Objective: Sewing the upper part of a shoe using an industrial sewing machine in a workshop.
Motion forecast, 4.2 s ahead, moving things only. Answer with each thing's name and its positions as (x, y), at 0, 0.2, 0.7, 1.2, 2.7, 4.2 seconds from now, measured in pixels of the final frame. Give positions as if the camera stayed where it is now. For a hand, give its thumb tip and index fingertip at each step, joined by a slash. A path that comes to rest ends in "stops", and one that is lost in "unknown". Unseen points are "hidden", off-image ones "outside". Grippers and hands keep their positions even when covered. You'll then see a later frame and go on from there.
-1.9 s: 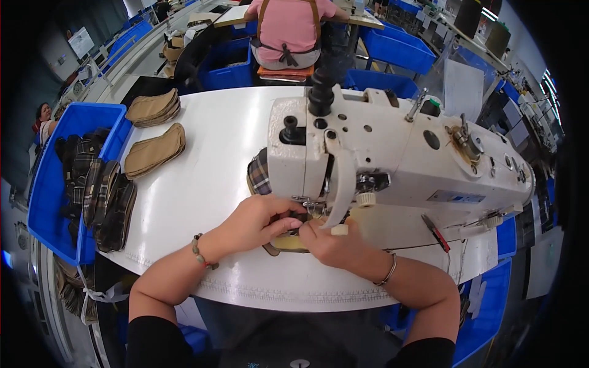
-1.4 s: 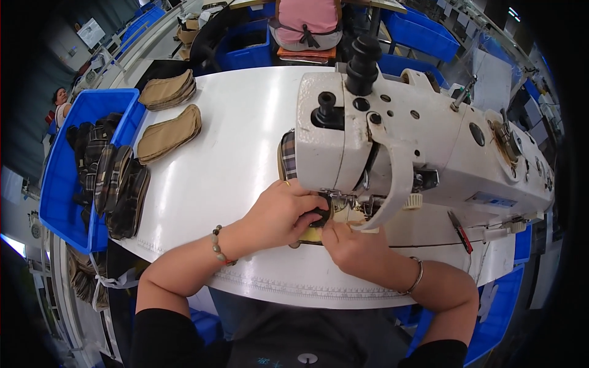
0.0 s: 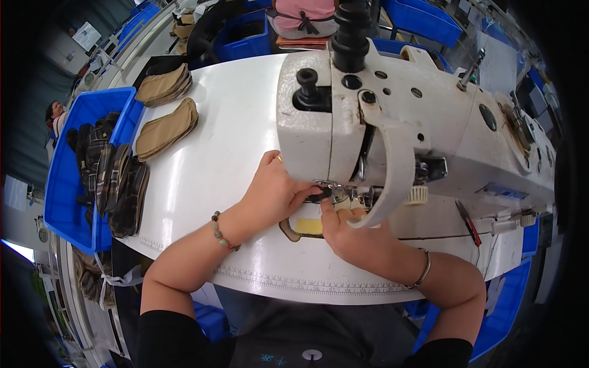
plaid fabric shoe upper with tan lining: (316, 194) (316, 191) (314, 190) (299, 148) (266, 147) (256, 177)
left hand: (314, 195)/(315, 189) (318, 189)/(320, 179) (319, 196)/(321, 180) (320, 194)/(323, 183) (321, 187)/(329, 170) (306, 209)/(310, 188)
right hand: (337, 220)/(331, 203) (342, 225)/(333, 201) (343, 222)/(335, 206) (342, 217)/(331, 198) (338, 215)/(338, 209) (331, 234)/(325, 215)

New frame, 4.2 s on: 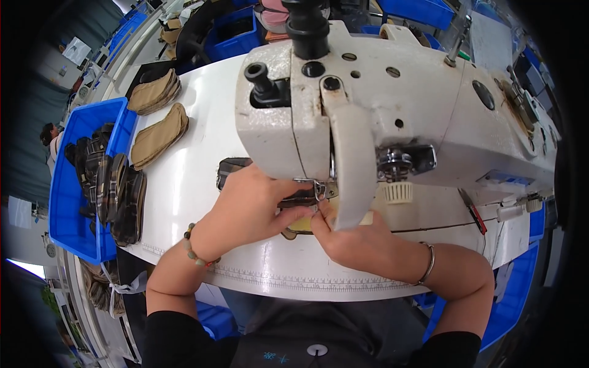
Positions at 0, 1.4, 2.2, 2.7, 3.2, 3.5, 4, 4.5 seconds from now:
plaid fabric shoe upper with tan lining: (247, 177) (242, 180) (248, 180) (247, 181) (242, 184) (234, 182) (232, 183) (287, 209)
left hand: (300, 206)/(302, 185) (296, 201)/(301, 190) (298, 206)/(312, 194) (301, 208)/(313, 194) (302, 202)/(314, 189) (297, 208)/(306, 197) stops
right hand: (328, 230)/(321, 211) (330, 229)/(325, 219) (327, 233)/(327, 228) (323, 236)/(316, 218) (328, 231)/(321, 216) (324, 232)/(316, 213) (327, 225)/(319, 212) (325, 226)/(314, 208)

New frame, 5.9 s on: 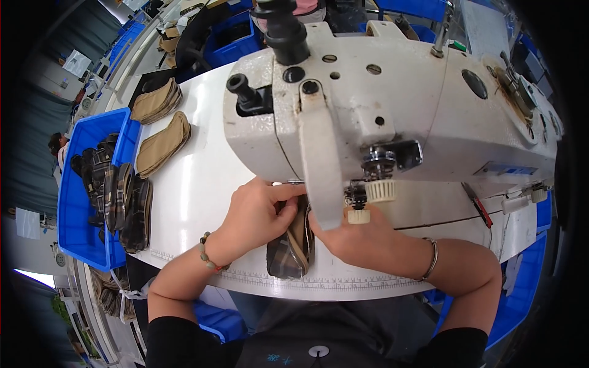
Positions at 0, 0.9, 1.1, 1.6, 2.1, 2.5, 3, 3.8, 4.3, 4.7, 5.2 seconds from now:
plaid fabric shoe upper with tan lining: (291, 237) (285, 250) (286, 249) (297, 253) (298, 247) (301, 241) (300, 230) (296, 212) (286, 189) (280, 194) (285, 195)
left hand: (293, 207)/(303, 194) (306, 205)/(311, 199) (303, 201)/(309, 197) (303, 225)/(307, 219) (300, 224)/(315, 210) (306, 239)/(308, 226) (306, 223)/(322, 198) (305, 230)/(318, 215) (309, 216)/(311, 207) (292, 234)/(308, 220) (304, 233)/(312, 226)
right hand: (329, 229)/(316, 211) (324, 243)/(316, 225) (323, 242)/(310, 217) (326, 239)/(321, 224) (327, 247)/(324, 234) (331, 267)/(335, 254) (330, 252)/(337, 245) (332, 260)/(334, 245) (333, 244)/(336, 239) (335, 246)/(339, 241) (332, 259)/(324, 239)

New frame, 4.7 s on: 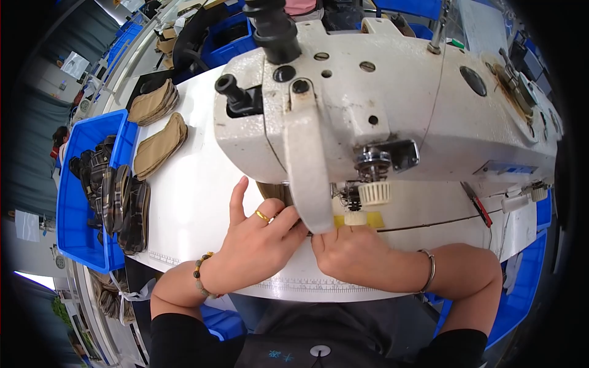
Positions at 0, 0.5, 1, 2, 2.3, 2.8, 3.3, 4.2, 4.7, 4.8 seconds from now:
plaid fabric shoe upper with tan lining: (278, 195) (283, 196) (288, 193) (263, 174) (261, 172) (252, 166) (267, 169) (261, 149) stops
left hand: (290, 235)/(306, 221) (302, 234)/(310, 227) (309, 235)/(318, 228) (298, 213)/(311, 198) (291, 223)/(312, 203) (298, 210)/(313, 193) (294, 209)/(306, 191) (293, 203)/(304, 197) (290, 199)/(302, 188) (291, 199)/(303, 187)
right hand: (333, 247)/(337, 242) (330, 260)/(322, 240) (327, 259)/(324, 243) (331, 235)/(320, 214) (329, 238)/(318, 218) (332, 225)/(323, 210) (332, 218)/(321, 207) (332, 206)/(331, 201) (334, 210)/(330, 207) (338, 209)/(333, 206)

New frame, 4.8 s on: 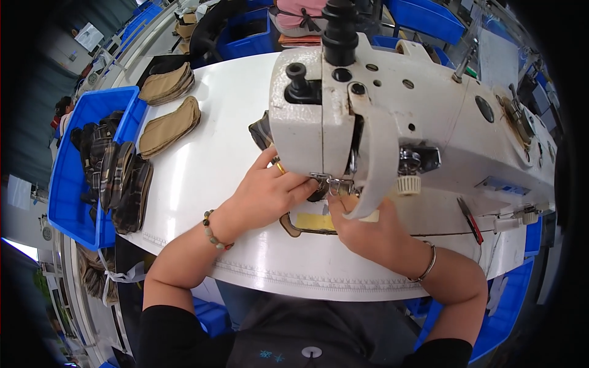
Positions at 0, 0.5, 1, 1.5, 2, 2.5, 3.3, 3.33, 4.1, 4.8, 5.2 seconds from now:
plaid fabric shoe upper with tan lining: (270, 142) (283, 144) (284, 142) (282, 143) (280, 144) (272, 147) (268, 149) (268, 149) (266, 163) (263, 164) (265, 182)
left hand: (297, 195)/(310, 186) (299, 186)/(314, 178) (298, 182)/(313, 174) (308, 197)/(324, 190) (305, 197)/(321, 185) (303, 198)/(313, 186) (303, 203)/(315, 192) (302, 203)/(314, 192) (308, 208)/(318, 195) (302, 202)/(316, 184) (284, 221)/(300, 209)
right hand: (339, 211)/(335, 207) (336, 197)/(333, 191) (341, 198)/(333, 184) (348, 209)/(337, 194) (347, 206)/(339, 195) (345, 216)/(333, 205) (340, 210)/(338, 204) (342, 212)/(339, 205) (344, 223)/(337, 208) (341, 221)/(328, 207) (347, 209)/(340, 189)

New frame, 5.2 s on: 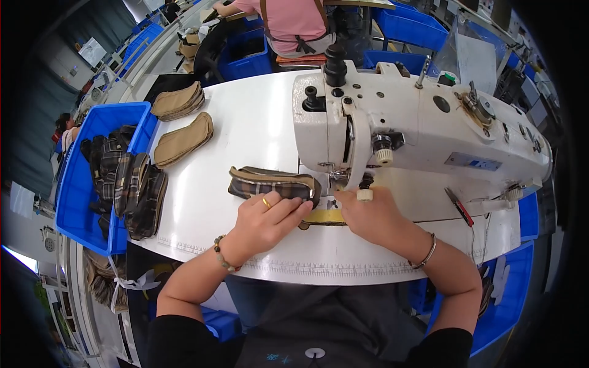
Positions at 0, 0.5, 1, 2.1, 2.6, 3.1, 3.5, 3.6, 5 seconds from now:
plaid fabric shoe upper with tan lining: (274, 186) (405, 263) (485, 316) hidden hidden hidden hidden hidden hidden
stack of tan fabric pieces: (183, 142) hidden hidden (188, 139) (212, 155) (209, 155) (202, 149) (195, 147) (192, 139)
single tan fabric piece: (182, 138) hidden hidden (188, 135) (209, 149) (204, 151) (197, 145) (191, 142) (275, 188)
left hand: (293, 218)/(307, 204) (296, 299)/(304, 288) (274, 291)/(274, 278) (194, 137)/(187, 134) (211, 153)/(202, 152) (238, 175)/(225, 156) (243, 160)/(218, 151) (235, 151)/(212, 147) (132, 173)/(123, 170)
right hand: (347, 206)/(340, 189) (433, 289)/(437, 270) (495, 323)/(510, 316) (329, 248)/(324, 244) (331, 249)/(326, 245) (331, 249)/(325, 245) (332, 249)/(326, 246) (332, 249)/(326, 245) (328, 243)/(319, 210)

